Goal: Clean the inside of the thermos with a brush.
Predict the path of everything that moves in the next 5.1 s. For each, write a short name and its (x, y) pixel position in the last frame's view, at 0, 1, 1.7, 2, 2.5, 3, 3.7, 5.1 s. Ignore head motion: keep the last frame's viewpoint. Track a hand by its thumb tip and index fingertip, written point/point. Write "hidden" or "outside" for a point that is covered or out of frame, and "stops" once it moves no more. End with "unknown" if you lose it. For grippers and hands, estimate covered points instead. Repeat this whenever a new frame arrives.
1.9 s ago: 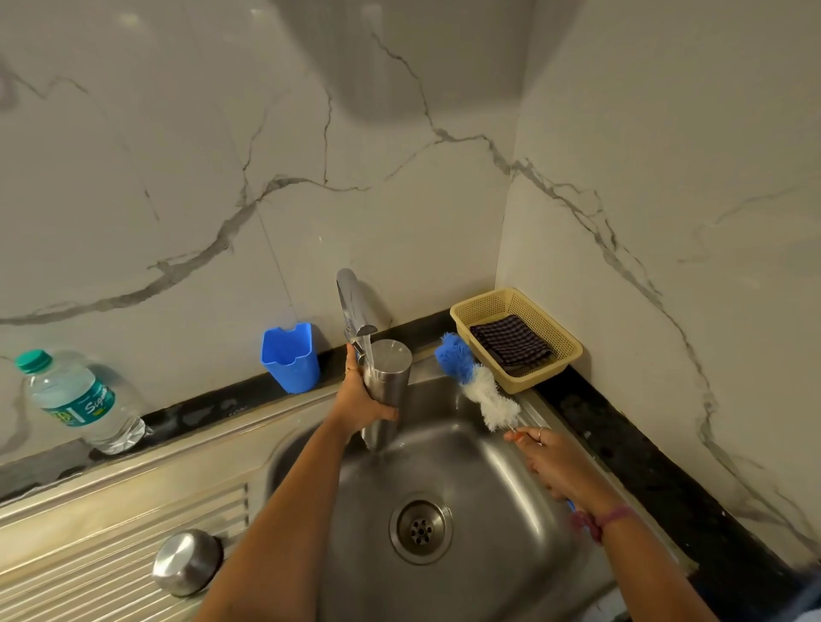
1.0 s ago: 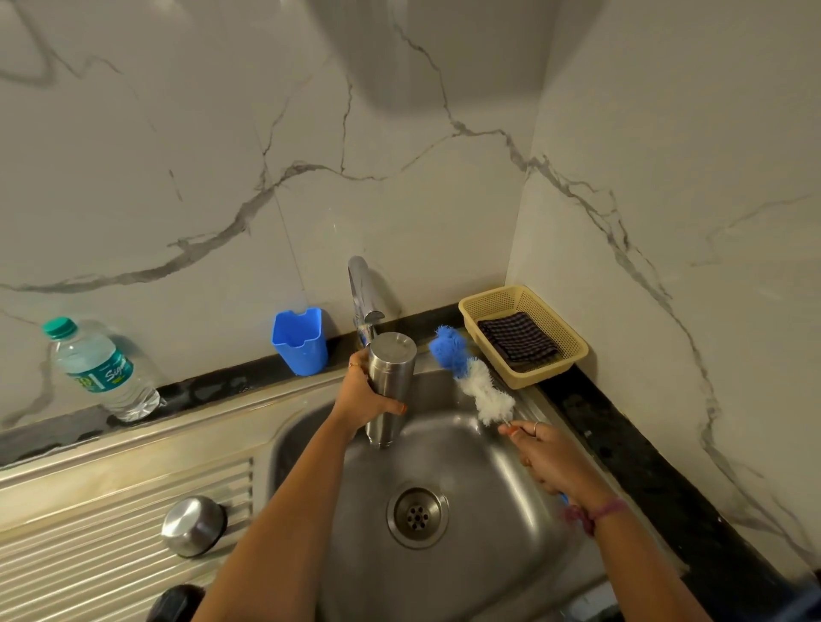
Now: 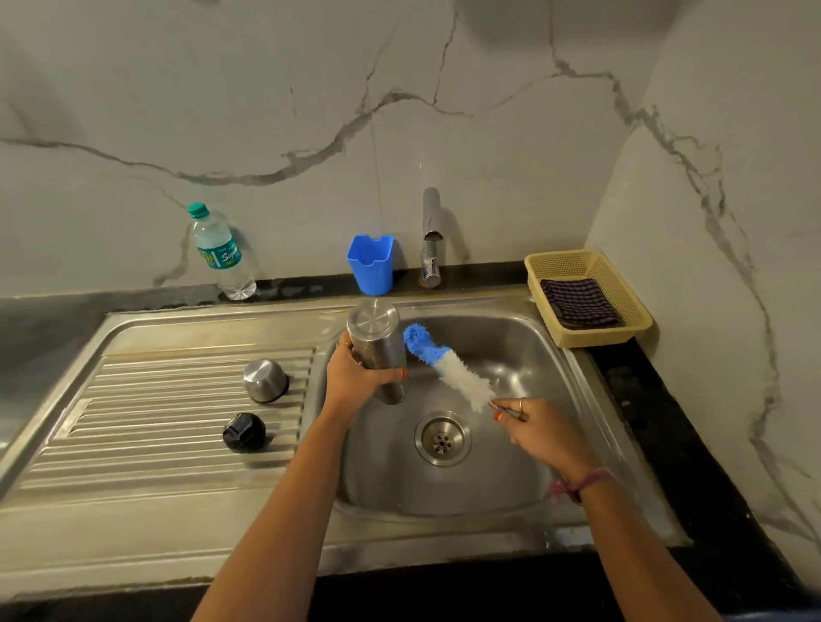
stainless steel thermos: (380, 349) (358, 358) (238, 295) (136, 281) (95, 334) (120, 349) (129, 341) (129, 342)
blue and white bottle brush: (458, 375) (433, 380) (383, 381) (373, 373) (346, 366) (351, 370) (352, 375) (345, 383)
left hand: (406, 375)/(368, 335) (388, 385)/(351, 345) (255, 318)/(235, 286) (138, 289)/(128, 271) (122, 348)/(88, 314) (147, 366)/(109, 332) (156, 355)/(117, 321) (183, 424)/(135, 385)
right hand: (496, 410)/(488, 400) (466, 418)/(463, 411) (406, 425)/(405, 415) (391, 419)/(393, 411) (361, 411)/(365, 403) (365, 416)/(370, 408) (368, 420)/(371, 413) (362, 429)/(367, 421)

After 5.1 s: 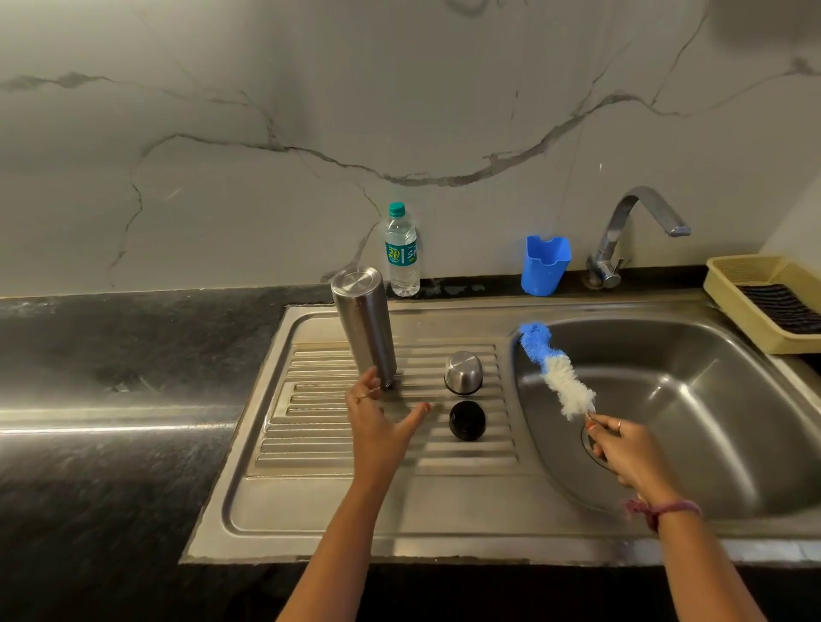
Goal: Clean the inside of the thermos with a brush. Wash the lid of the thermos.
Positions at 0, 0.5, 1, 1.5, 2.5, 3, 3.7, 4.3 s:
blue and white bottle brush: (561, 376) (578, 384) (612, 391) (655, 382) (755, 317) (732, 322) stops
black thermos stopper lid: (467, 419) (467, 419) (469, 420) (501, 407) (641, 292) (629, 292) stops
chrome tap handle: (609, 274) (609, 274) (609, 274) (609, 274) (626, 263) stops
left hand: (431, 405)/(379, 366) (482, 435)/(446, 392) (485, 438)/(460, 397) (524, 424)/(493, 384) (662, 305)/(634, 273) (649, 303)/(622, 270) (646, 301)/(615, 259) (644, 302)/(612, 263)
right hand: (591, 422)/(586, 415) (609, 434)/(603, 426) (644, 447)/(639, 436) (691, 436)/(682, 426) (788, 370)/(774, 365) (765, 373)/(753, 366) (766, 376)/(752, 371) (769, 378)/(756, 373)

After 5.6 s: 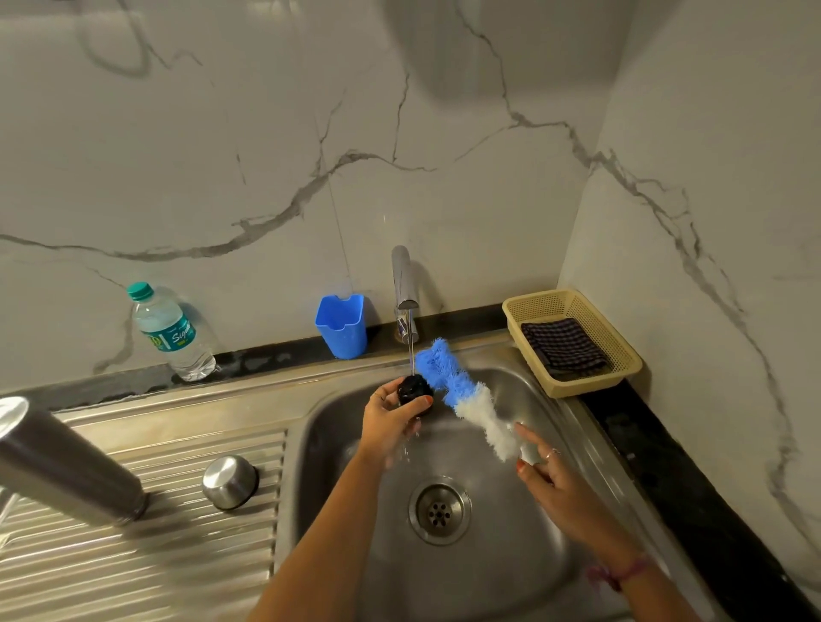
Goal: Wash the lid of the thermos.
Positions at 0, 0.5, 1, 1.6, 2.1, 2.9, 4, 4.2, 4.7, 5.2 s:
blue and white bottle brush: (477, 407) (461, 400) (458, 401) (476, 399) (457, 424) (465, 413) (459, 412) (458, 412) (468, 414) (459, 410)
left hand: (429, 406)/(410, 388) (434, 412)/(419, 383) (429, 407)/(409, 386) (427, 390)/(406, 376) (412, 388)/(423, 386) (410, 393)/(414, 385) (408, 380)/(420, 382) (410, 374)/(422, 379) (413, 373)/(423, 380) (405, 368)/(423, 375)
right hand: (518, 464)/(510, 425) (510, 442)/(493, 402) (514, 432)/(491, 403) (516, 433)/(511, 394) (487, 459)/(487, 441) (489, 446)/(480, 443) (489, 445)/(486, 433) (486, 447)/(478, 442) (493, 442)/(487, 436) (489, 440)/(481, 435)

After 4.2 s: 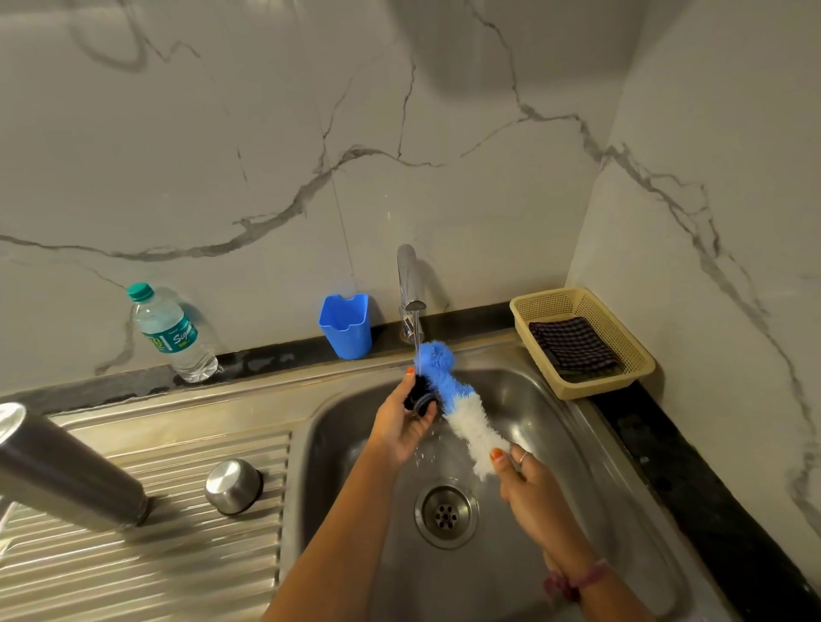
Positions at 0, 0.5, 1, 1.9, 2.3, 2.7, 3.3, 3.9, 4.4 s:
blue and white bottle brush: (467, 415) (476, 417) (468, 413) (470, 409) (479, 412) (471, 411) (486, 404) (487, 415) (459, 414)
left hand: (416, 376)/(429, 380) (419, 374)/(430, 381) (412, 369)/(430, 377) (413, 380)/(426, 380) (414, 377)/(429, 379) (425, 380)/(436, 379) (417, 381)/(425, 388) (433, 399)/(423, 396) (419, 400)/(406, 392)
right hand: (496, 452)/(487, 446) (503, 446)/(497, 439) (499, 445)/(490, 438) (505, 438)/(496, 434) (506, 442)/(500, 434) (503, 442)/(501, 431) (517, 429)/(520, 427) (518, 425)/(519, 435) (489, 422)/(492, 430)

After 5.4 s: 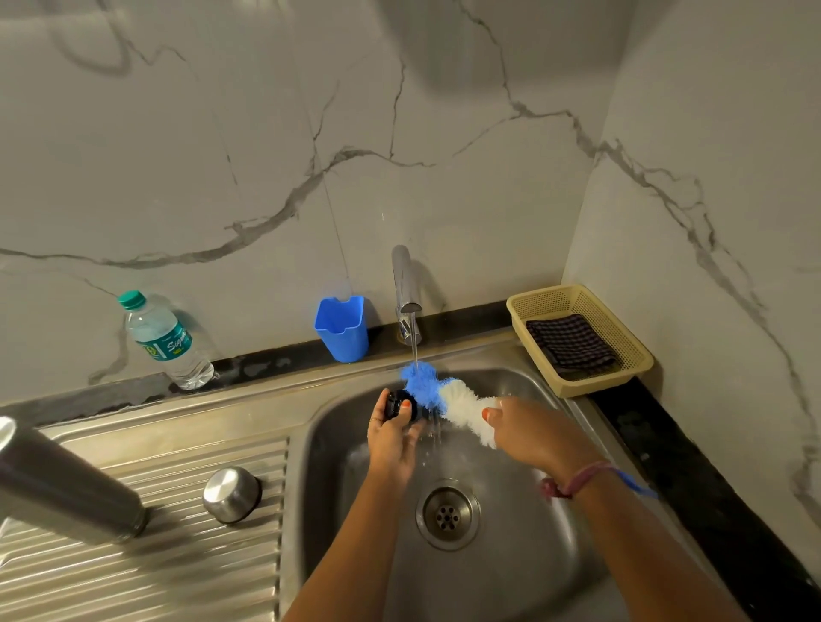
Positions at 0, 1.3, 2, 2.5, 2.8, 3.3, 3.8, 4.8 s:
blue and white bottle brush: (459, 403) (457, 393) (455, 385) (449, 382) (458, 381) (461, 378) (461, 380) (453, 403)
black thermos stopper lid: (402, 408) (415, 400) (419, 393) (409, 390) (418, 386) (421, 387) (417, 383) (410, 388)
left hand: (410, 411)/(391, 394) (407, 382)/(403, 382) (422, 383)/(419, 377) (417, 385)/(413, 381) (423, 392)/(414, 378) (426, 384)/(414, 370) (417, 384)/(420, 379) (407, 374)/(418, 376)
right hand: (490, 408)/(497, 419) (491, 412)/(483, 392) (481, 404)/(479, 382) (477, 406)/(474, 376) (484, 394)/(482, 372) (483, 392)/(485, 367) (484, 397)/(484, 370) (478, 433)/(472, 396)

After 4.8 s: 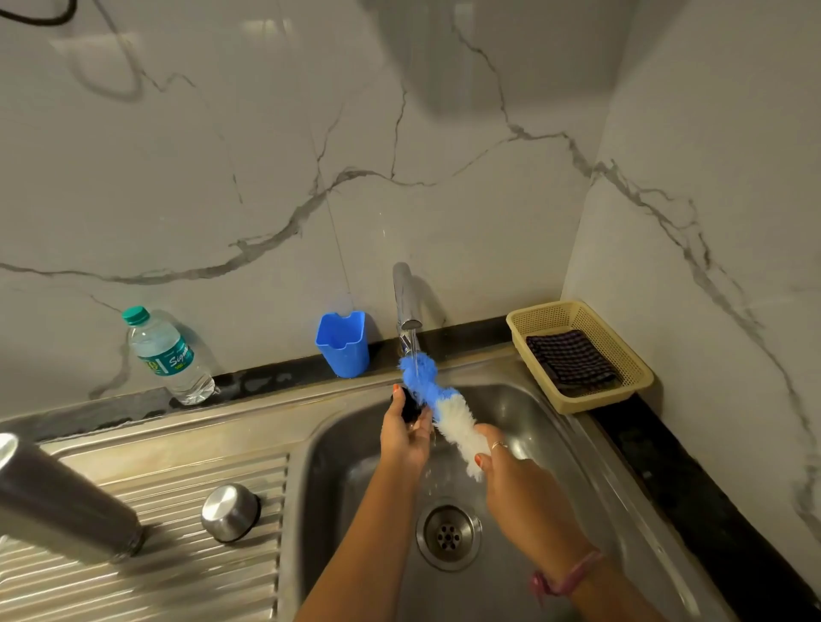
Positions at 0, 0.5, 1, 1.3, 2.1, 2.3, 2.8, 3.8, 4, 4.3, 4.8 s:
blue and white bottle brush: (454, 419) (466, 415) (464, 399) (464, 412) (464, 399) (458, 402) (461, 400) (451, 402) (456, 396) (461, 399) (448, 400)
left hand: (408, 389)/(419, 392) (413, 395)/(420, 396) (425, 404)/(411, 396) (409, 404)/(395, 395) (426, 404)/(412, 394) (415, 409)/(399, 399) (418, 401)/(406, 390) (399, 407)/(407, 401) (403, 403)/(411, 397) stops
right hand: (479, 450)/(473, 413) (496, 437)/(488, 410) (487, 415)/(488, 394) (492, 422)/(490, 398) (487, 414)/(485, 386) (482, 413)/(477, 384) (486, 413)/(483, 385) (481, 421)/(478, 392) (482, 418)/(482, 394) (487, 416)/(483, 391) (477, 420)/(469, 395)

